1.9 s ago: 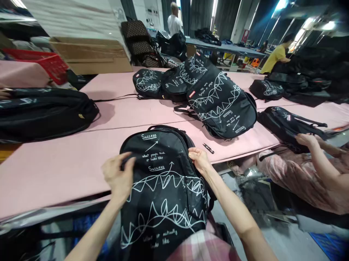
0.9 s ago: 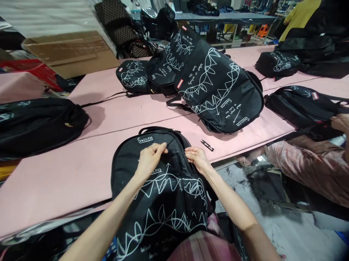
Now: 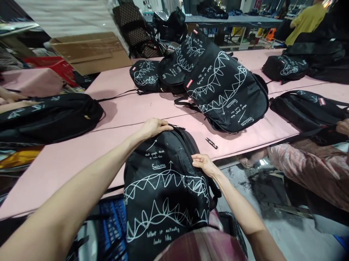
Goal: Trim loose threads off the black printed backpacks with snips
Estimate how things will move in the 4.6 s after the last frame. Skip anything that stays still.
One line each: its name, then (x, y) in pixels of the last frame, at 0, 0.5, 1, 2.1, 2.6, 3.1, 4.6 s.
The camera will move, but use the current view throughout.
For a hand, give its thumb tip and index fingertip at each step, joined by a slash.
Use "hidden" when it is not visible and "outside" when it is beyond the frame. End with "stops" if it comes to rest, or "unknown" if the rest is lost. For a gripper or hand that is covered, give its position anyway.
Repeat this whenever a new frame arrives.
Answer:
black backpack with white scribble print: (166, 190) (166, 191) (158, 201) (151, 202) (136, 219) (164, 188) (170, 190)
left hand: (172, 127)/(163, 132) (159, 126)/(159, 129) (106, 159)/(116, 156) (125, 243)/(129, 240) (116, 223)/(119, 227) (140, 252)/(153, 241) (168, 181)/(172, 179)
right hand: (192, 164)/(188, 159) (193, 166)/(192, 160) (193, 155)/(191, 152) (192, 209)/(192, 208) (165, 204)/(166, 208) (183, 236)/(179, 235) (208, 144)/(208, 145)

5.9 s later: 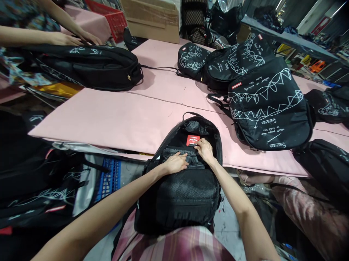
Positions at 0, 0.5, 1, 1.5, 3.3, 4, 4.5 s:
black backpack with white scribble print: (183, 178) (182, 177) (182, 177) (182, 177) (179, 190) (154, 191) (155, 204)
small black thread snips: (196, 144) (196, 144) (195, 144) (196, 144) (236, 186) (195, 233) outside
right hand: (195, 146)/(195, 145) (196, 146)/(195, 145) (195, 145)/(193, 145) (195, 146)/(193, 144) (222, 178)/(221, 170) (194, 194)/(197, 196) (205, 215)/(208, 212)

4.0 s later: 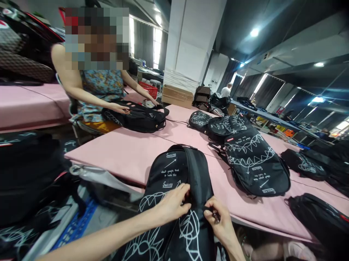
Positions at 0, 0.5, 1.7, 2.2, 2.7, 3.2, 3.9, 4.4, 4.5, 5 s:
black backpack with white scribble print: (174, 207) (179, 212) (188, 220) (186, 223) (190, 219) (191, 224) (191, 208) (189, 214) (190, 214) (187, 220)
small black thread snips: (214, 214) (223, 222) (196, 252) (187, 259) (194, 247) (243, 203) (220, 187) (217, 204) (218, 202) (210, 195)
left hand: (188, 204)/(190, 197) (183, 147)/(182, 149) (171, 192)/(166, 195) unknown
right hand: (205, 210)/(207, 214) (215, 223)/(216, 228) (195, 242)/(187, 239) outside/(177, 251) (200, 241)/(191, 238) (236, 193)/(230, 193) (213, 186)/(216, 189) (212, 200)/(218, 208) (213, 199)/(218, 208) (205, 193)/(208, 202)

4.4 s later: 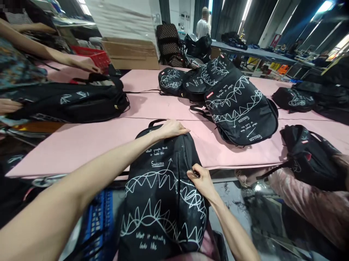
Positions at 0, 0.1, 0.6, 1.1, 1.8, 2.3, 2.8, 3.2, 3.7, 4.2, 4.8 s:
black backpack with white scribble print: (164, 194) (164, 194) (164, 199) (167, 199) (165, 199) (171, 194) (144, 198) (161, 211) (153, 211) (153, 208) (169, 193)
small black thread snips: (195, 173) (196, 171) (187, 167) (188, 168) (196, 164) (211, 159) (216, 151) (187, 217) (168, 240) outside outside
left hand: (189, 131)/(179, 136) (192, 134)/(184, 138) (196, 135)/(187, 139) (198, 141)/(192, 142) (186, 128)/(183, 129) (140, 176)/(146, 191) (132, 169)/(131, 161) (166, 191)/(172, 172) (171, 183)/(183, 169) (137, 225)/outside (140, 251)/(124, 252)
right hand: (188, 172)/(197, 177) (190, 171)/(197, 176) (181, 166)/(186, 174) (182, 168)/(188, 176) (191, 165)/(195, 171) (206, 160)/(206, 164) (207, 149)/(203, 149) (180, 213)/(172, 208) (161, 239)/(151, 247) outside outside/(154, 257)

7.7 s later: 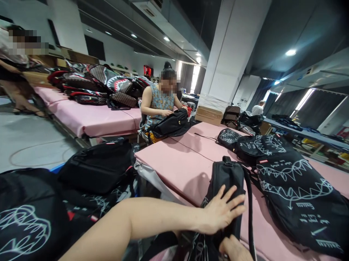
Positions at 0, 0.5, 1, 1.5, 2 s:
black backpack with white scribble print: (225, 212) (230, 229) (236, 227) (240, 224) (240, 223)
left hand: (230, 227)/(246, 210) (227, 251)/outside outside outside outside

